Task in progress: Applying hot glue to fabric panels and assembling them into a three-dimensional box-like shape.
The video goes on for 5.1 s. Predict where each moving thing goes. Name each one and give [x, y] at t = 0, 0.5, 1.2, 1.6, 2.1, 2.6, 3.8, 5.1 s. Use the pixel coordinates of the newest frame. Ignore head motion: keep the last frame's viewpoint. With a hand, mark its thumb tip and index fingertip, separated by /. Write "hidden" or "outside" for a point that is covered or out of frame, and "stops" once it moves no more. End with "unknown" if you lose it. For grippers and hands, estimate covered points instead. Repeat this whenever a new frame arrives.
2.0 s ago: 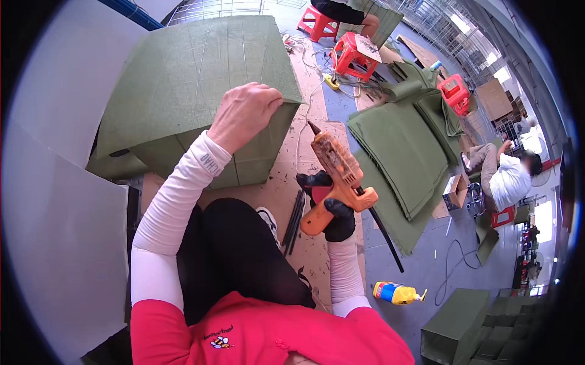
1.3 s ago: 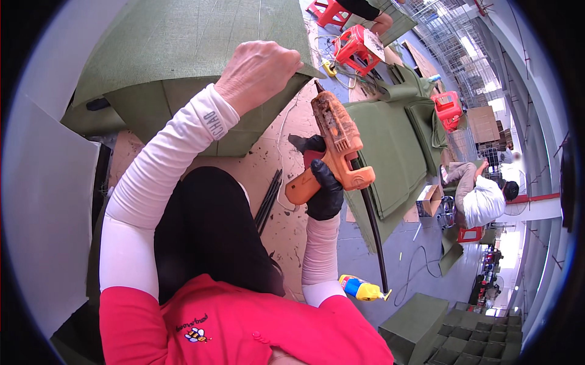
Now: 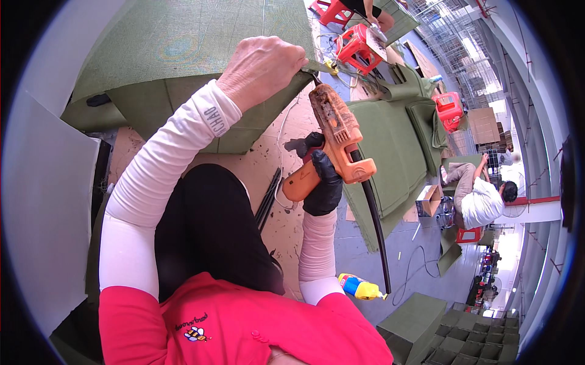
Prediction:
orange hot glue gun: [338, 141] [335, 141] [336, 139] [339, 140] [341, 133] [343, 132] [333, 142] [325, 142]
right hand: [315, 155]/[321, 135] [311, 159]/[310, 137] [311, 155]/[314, 136] [316, 153]/[316, 135] [317, 147]/[321, 130] [319, 147]/[321, 128] [309, 156]/[312, 140] [300, 157]/[305, 140]

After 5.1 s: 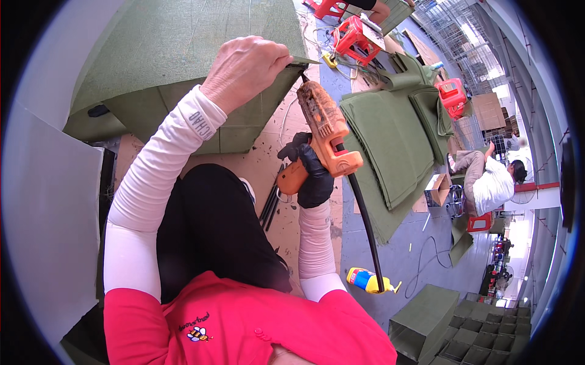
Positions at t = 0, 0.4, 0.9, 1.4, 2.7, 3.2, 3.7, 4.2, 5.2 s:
orange hot glue gun: [325, 134] [319, 134] [294, 125] [293, 123] [302, 125] [305, 125] [297, 164] [295, 187] [286, 187]
green fabric box: [192, 64] [220, 45] [256, 55] [266, 65] [262, 61] [261, 64] [265, 67] stops
left hand: [288, 57]/[278, 59] [286, 71]/[280, 68] [261, 74]/[279, 64] [272, 64]/[281, 57] [268, 61]/[276, 54] [267, 62]/[275, 54] [263, 72]/[279, 74] [254, 74]/[266, 74] [248, 70]/[263, 72]
right hand: [300, 151]/[305, 134] [290, 149]/[292, 136] [260, 145]/[270, 135] [255, 139]/[262, 132] [263, 142]/[270, 127] [267, 143]/[270, 128] [282, 167]/[281, 160] [283, 185]/[280, 177] [276, 189]/[276, 185]

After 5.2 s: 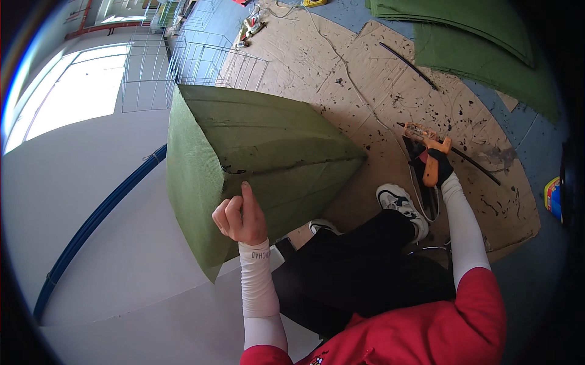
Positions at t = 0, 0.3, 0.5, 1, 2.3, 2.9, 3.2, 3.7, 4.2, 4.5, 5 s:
orange hot glue gun: [431, 146] [439, 151] [439, 156] stops
green fabric box: [242, 169] [240, 168] [239, 169] [229, 174] [222, 180] [216, 184] [207, 192] [205, 201] [202, 211] [207, 210] [207, 209]
left hand: [244, 189]/[246, 183] [247, 185]/[247, 180] [249, 183]/[250, 178] [252, 184]/[252, 178] [256, 184]/[253, 178] [258, 181]/[256, 173] [262, 178]/[257, 173] [241, 185]/[225, 185] [244, 181]/[232, 181] [243, 194]/[223, 192] [240, 198]/[226, 199]
right hand: [423, 156]/[423, 149] [439, 175]/[443, 163] [408, 149]/[414, 142] [226, 172]/[226, 123] [213, 135]/[206, 119] [243, 124]/[235, 99] [232, 162]/[225, 118] [248, 166]/[227, 114] [252, 170]/[221, 169] [258, 159]/[241, 167] [261, 160]/[243, 164]

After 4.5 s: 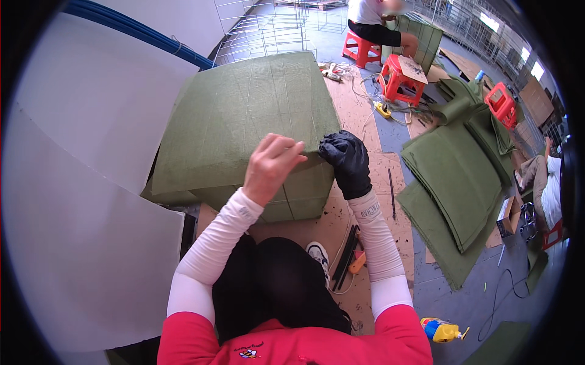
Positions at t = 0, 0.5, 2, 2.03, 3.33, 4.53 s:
green fabric box: [251, 137] [248, 135] [257, 134] [260, 132] [272, 137] [279, 129]
left hand: [303, 160]/[302, 145] [291, 159]/[290, 149] [306, 157]/[306, 149] [307, 157]/[307, 148] [296, 154]/[298, 146] [314, 155]/[314, 141]
right hand: [326, 153]/[323, 146] [326, 156]/[323, 147] [368, 159]/[384, 141] [385, 163]/[395, 147] [328, 139]/[329, 127] [348, 152]/[341, 143]

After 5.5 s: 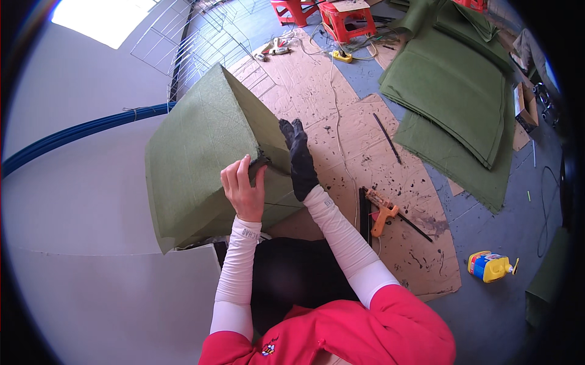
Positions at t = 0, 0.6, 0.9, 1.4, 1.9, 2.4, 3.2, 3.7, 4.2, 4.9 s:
green fabric box: [218, 160] [217, 163] [207, 169] [214, 165] [211, 166] [213, 167] [212, 169] [212, 170] [209, 175] [216, 173]
left hand: [263, 166]/[248, 156] [281, 181]/[279, 174] [280, 164]/[281, 163] [284, 157]/[286, 160] [282, 157]/[284, 163] [282, 157]/[285, 163] [283, 154]/[287, 161] [287, 152]/[291, 157] [290, 151]/[292, 153] [296, 142]/[300, 147]
right hand: [283, 142]/[293, 120] [318, 148]/[307, 141] [321, 144]/[309, 137] [293, 136]/[287, 124] [283, 142]/[280, 130] [285, 140]/[281, 128] [276, 115]/[284, 95] [285, 114]/[305, 87] [278, 118]/[298, 86] [300, 114]/[313, 89]

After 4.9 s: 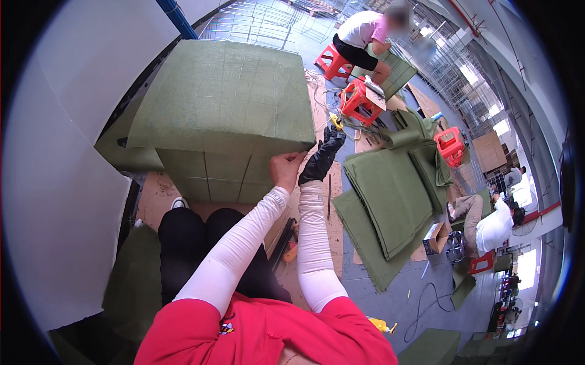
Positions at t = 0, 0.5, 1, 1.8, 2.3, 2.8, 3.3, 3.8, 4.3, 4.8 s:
green fabric box: [227, 120] [226, 121] [228, 119] [229, 115] [222, 116] [223, 118] [225, 118] [249, 121] [263, 121] [294, 143]
left hand: [302, 152]/[298, 157] [306, 152]/[300, 153] [294, 177]/[289, 177] [273, 148]/[270, 121] [266, 142]/[269, 121] [264, 148]/[264, 119] [126, 139]/[148, 137] [153, 170]/[168, 161] [148, 170]/[160, 162] [279, 134]/[288, 96]
right hand: [325, 138]/[337, 131] [327, 142]/[338, 136] [326, 137]/[337, 134] [327, 146]/[338, 139] [265, 133]/[294, 105] [282, 130]/[297, 106] [317, 166]/[303, 147] [356, 142]/[354, 135] [331, 95]/[355, 91] [356, 235]/[349, 227]

